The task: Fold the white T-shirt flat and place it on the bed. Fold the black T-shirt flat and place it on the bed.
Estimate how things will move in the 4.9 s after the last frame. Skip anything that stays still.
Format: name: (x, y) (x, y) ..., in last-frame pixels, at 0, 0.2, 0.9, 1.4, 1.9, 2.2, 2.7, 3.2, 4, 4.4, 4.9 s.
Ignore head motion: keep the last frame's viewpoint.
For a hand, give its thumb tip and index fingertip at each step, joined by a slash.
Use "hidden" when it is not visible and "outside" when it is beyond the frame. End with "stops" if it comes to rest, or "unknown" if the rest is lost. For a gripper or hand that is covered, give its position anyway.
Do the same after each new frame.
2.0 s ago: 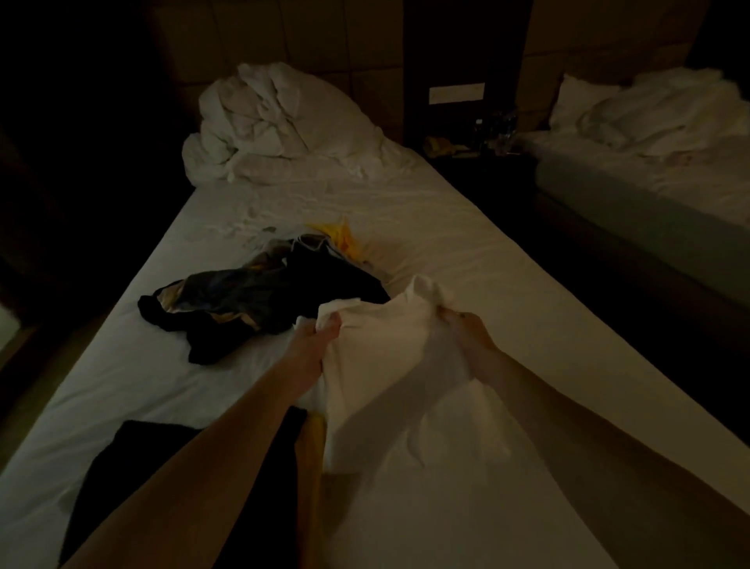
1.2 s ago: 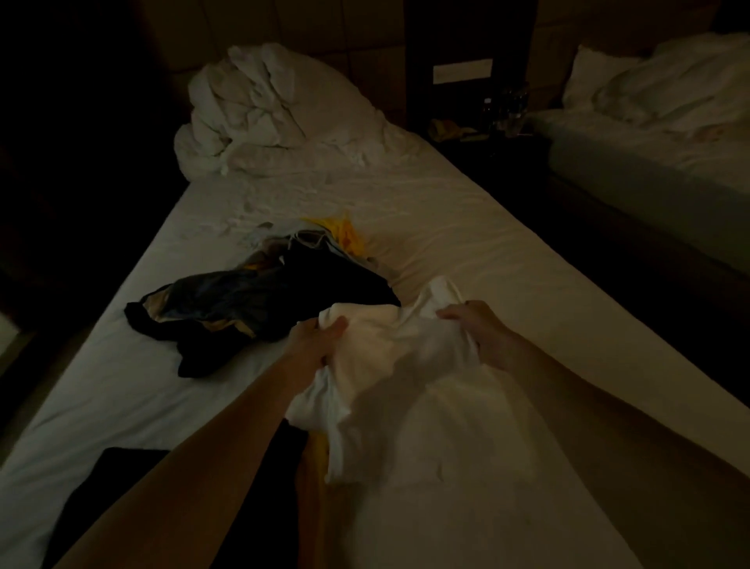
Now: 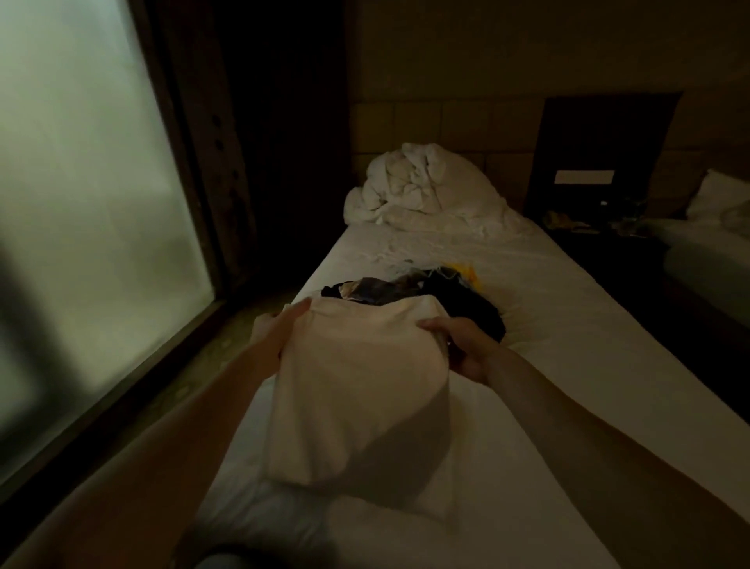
black smiley T-shirt: (459, 299) (459, 299) (459, 299) (459, 299) (454, 301) (460, 297) (468, 286) (476, 295) (519, 287) (537, 285) (643, 311)
left hand: (313, 295)/(296, 311) (307, 317)/(304, 333) (327, 349)/(322, 345) (408, 315)/(408, 310) (438, 317)/(436, 302) (446, 318)/(443, 293) (440, 248)/(445, 251) (475, 263)/(463, 253) (470, 206)/(460, 214) (445, 148)/(442, 179) outside/(452, 60)
right hand: (414, 326)/(416, 324) (398, 342)/(408, 339) (411, 358)/(427, 354) (460, 325)/(475, 314) (473, 315)/(471, 307) (474, 283)/(472, 291) (491, 255)/(480, 247) (519, 213)/(513, 222) (574, 223)/(580, 219) (644, 210)/(634, 201) outside

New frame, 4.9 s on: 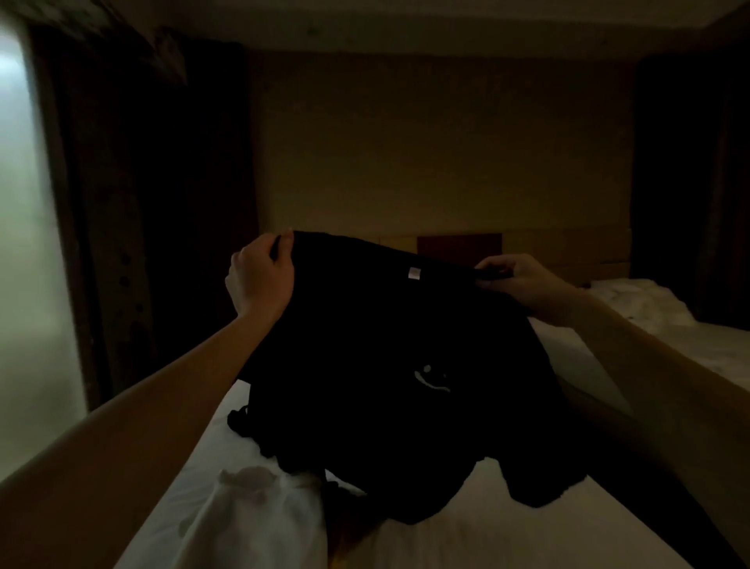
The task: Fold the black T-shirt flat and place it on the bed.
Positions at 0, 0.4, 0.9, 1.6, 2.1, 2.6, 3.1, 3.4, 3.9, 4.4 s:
black smiley T-shirt: (393, 375) (412, 422) (406, 448) (399, 499) (399, 494) (414, 485) (401, 502) (407, 517) (404, 526) (407, 536)
left hand: (286, 228)/(287, 256) (306, 238)/(297, 266) (354, 350)/(345, 363) (349, 411)/(342, 418) (320, 432)/(314, 436) (385, 394)/(382, 395) (375, 496)/(372, 495) (400, 535)/(391, 529) outside outside
right hand: (478, 281)/(471, 281) (498, 284)/(484, 272) (446, 340)/(447, 345) (438, 430)/(448, 433) (470, 448)/(482, 455) (447, 426)/(452, 429) (405, 425)/(408, 422) (431, 519)/(451, 518) (473, 544)/(481, 544) outside/(465, 556)

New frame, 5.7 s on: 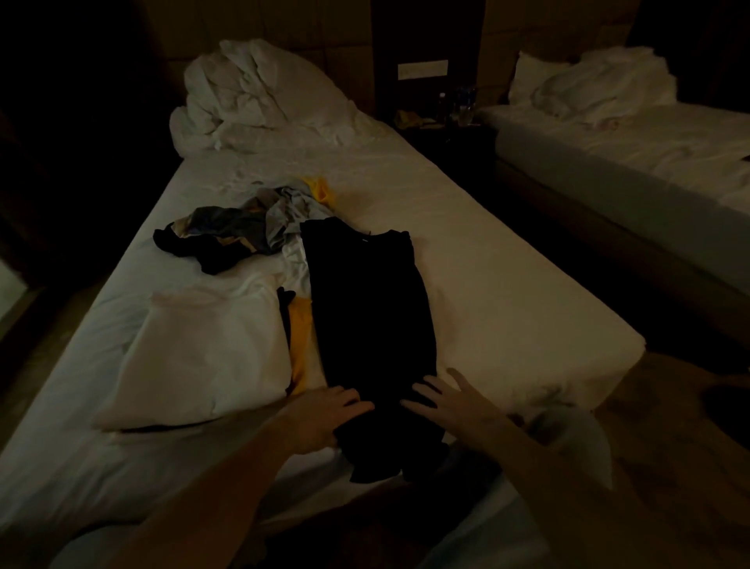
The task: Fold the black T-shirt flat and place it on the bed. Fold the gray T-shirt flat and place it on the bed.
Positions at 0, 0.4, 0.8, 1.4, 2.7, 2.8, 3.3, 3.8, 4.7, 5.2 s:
black smiley T-shirt: (375, 340) (368, 325) (367, 293) (369, 293) (359, 237) (349, 236) (212, 332) (244, 363) (261, 342) (261, 342)
left hand: (344, 434)/(372, 399) (335, 388)/(335, 395) (318, 311)/(324, 313) (302, 224)/(307, 219) (257, 187)/(259, 182) (233, 175)/(234, 170) (24, 225)/(22, 217) (143, 283)/(150, 283) (217, 247)/(215, 242) (281, 237)/(276, 216)
right hand: (466, 449)/(418, 398) (423, 397)/(415, 382) (416, 294)/(414, 284) (394, 212)/(398, 216) (393, 155)/(394, 151) (387, 143)/(387, 139) (244, 211)/(231, 211) (267, 271)/(278, 269) (299, 241)/(309, 232) (317, 223)/(317, 222)

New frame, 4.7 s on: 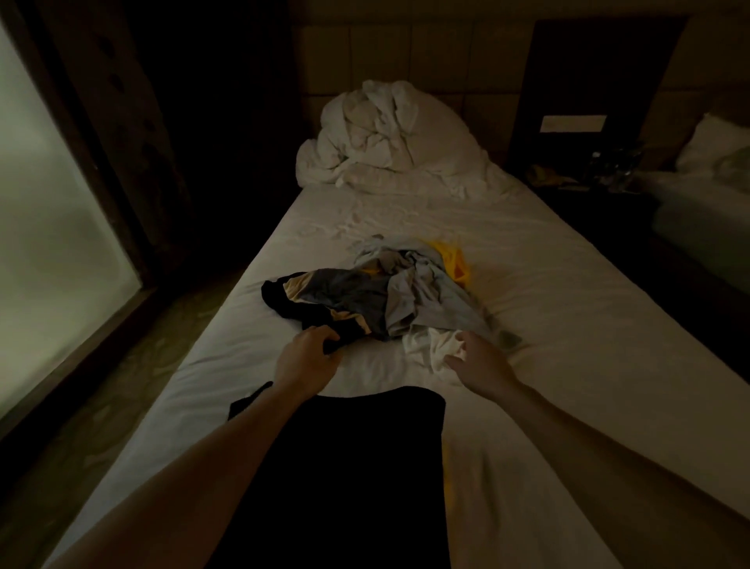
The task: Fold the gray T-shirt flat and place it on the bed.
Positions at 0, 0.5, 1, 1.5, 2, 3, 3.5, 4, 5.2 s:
gray printed T-shirt: (422, 291) (429, 285) (430, 277) (498, 319) (532, 440) (465, 389) (464, 385) (454, 390) outside
left hand: (341, 347)/(338, 336) (410, 328)/(408, 299) (381, 289)/(390, 286) (484, 276)/(468, 301) (510, 465)/(499, 459) (409, 351)/(391, 323) (411, 337)/(392, 312) (396, 317)/(388, 322) (666, 127)/(626, 184)
right hand: (444, 355)/(455, 338) (459, 318)/(456, 314) (473, 271)/(486, 270) (567, 274)/(579, 286) (638, 522)/outside (480, 341)/(477, 334) (497, 328)/(505, 299) (460, 319)/(464, 300) outside

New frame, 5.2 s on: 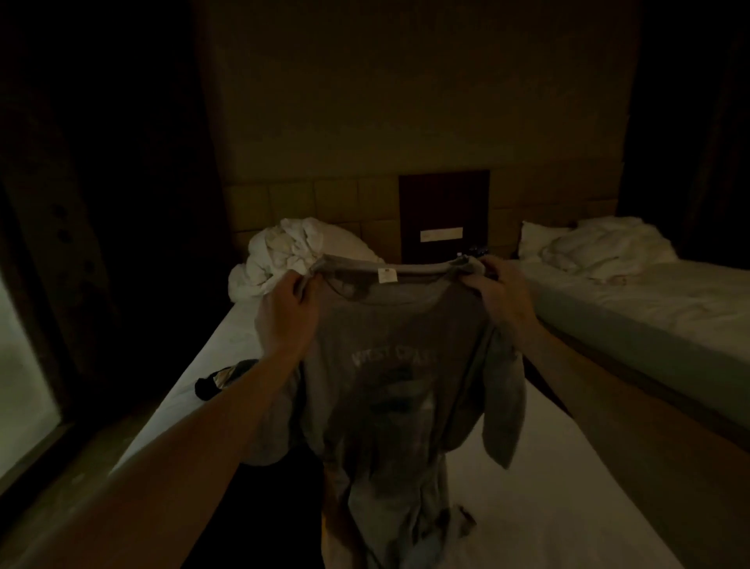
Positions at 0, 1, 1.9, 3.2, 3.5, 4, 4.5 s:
gray printed T-shirt: (393, 399) (409, 403) (402, 467) (409, 498) (421, 528) (413, 536) (408, 534)
left hand: (310, 275)/(310, 289) (352, 276)/(339, 294) (312, 417)/(298, 423) (365, 472)/(357, 449) (365, 566)/(356, 552) outside/(350, 546) outside
right hand: (461, 269)/(460, 269) (447, 275)/(449, 280) (451, 408)/(479, 411) (422, 435)/(434, 434) (478, 517)/(502, 514) outside/(491, 536) outside

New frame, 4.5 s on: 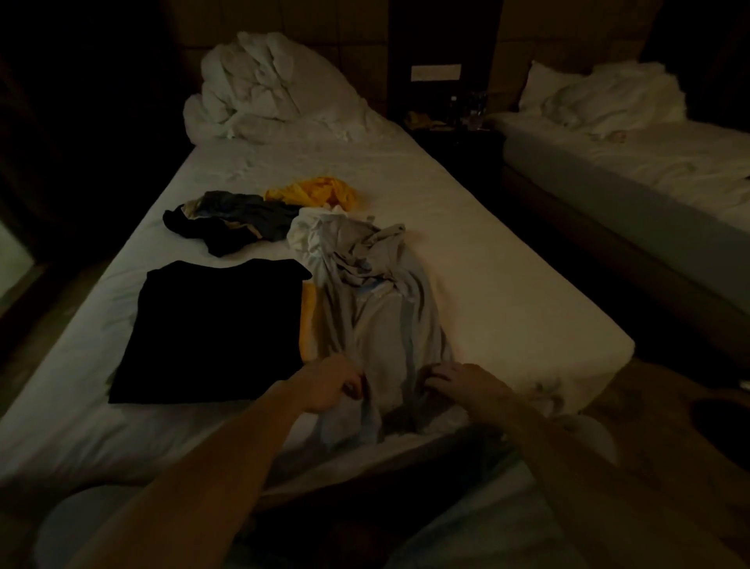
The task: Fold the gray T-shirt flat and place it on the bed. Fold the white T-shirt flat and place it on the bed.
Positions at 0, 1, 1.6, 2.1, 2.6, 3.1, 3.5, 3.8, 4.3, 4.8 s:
gray printed T-shirt: (377, 328) (375, 301) (374, 297) (372, 310) (366, 243) (301, 264) (219, 320) (246, 354) (258, 365) (258, 365)
left hand: (342, 387)/(360, 390) (340, 326)/(344, 319) (323, 215)/(325, 220) (325, 217)/(327, 223) (297, 184)/(302, 175) (164, 135)/(162, 137) (70, 213)/(72, 218) (129, 239)/(129, 242) (176, 264)/(177, 244) (294, 232)/(292, 218)
right hand: (474, 414)/(432, 387) (437, 314)/(430, 300) (404, 206)/(404, 224) (391, 221)/(403, 221) (401, 165)/(398, 157) (334, 116)/(321, 123) (236, 222)/(238, 227) (264, 253)/(261, 249) (296, 244)/(297, 249) (337, 233)/(338, 218)

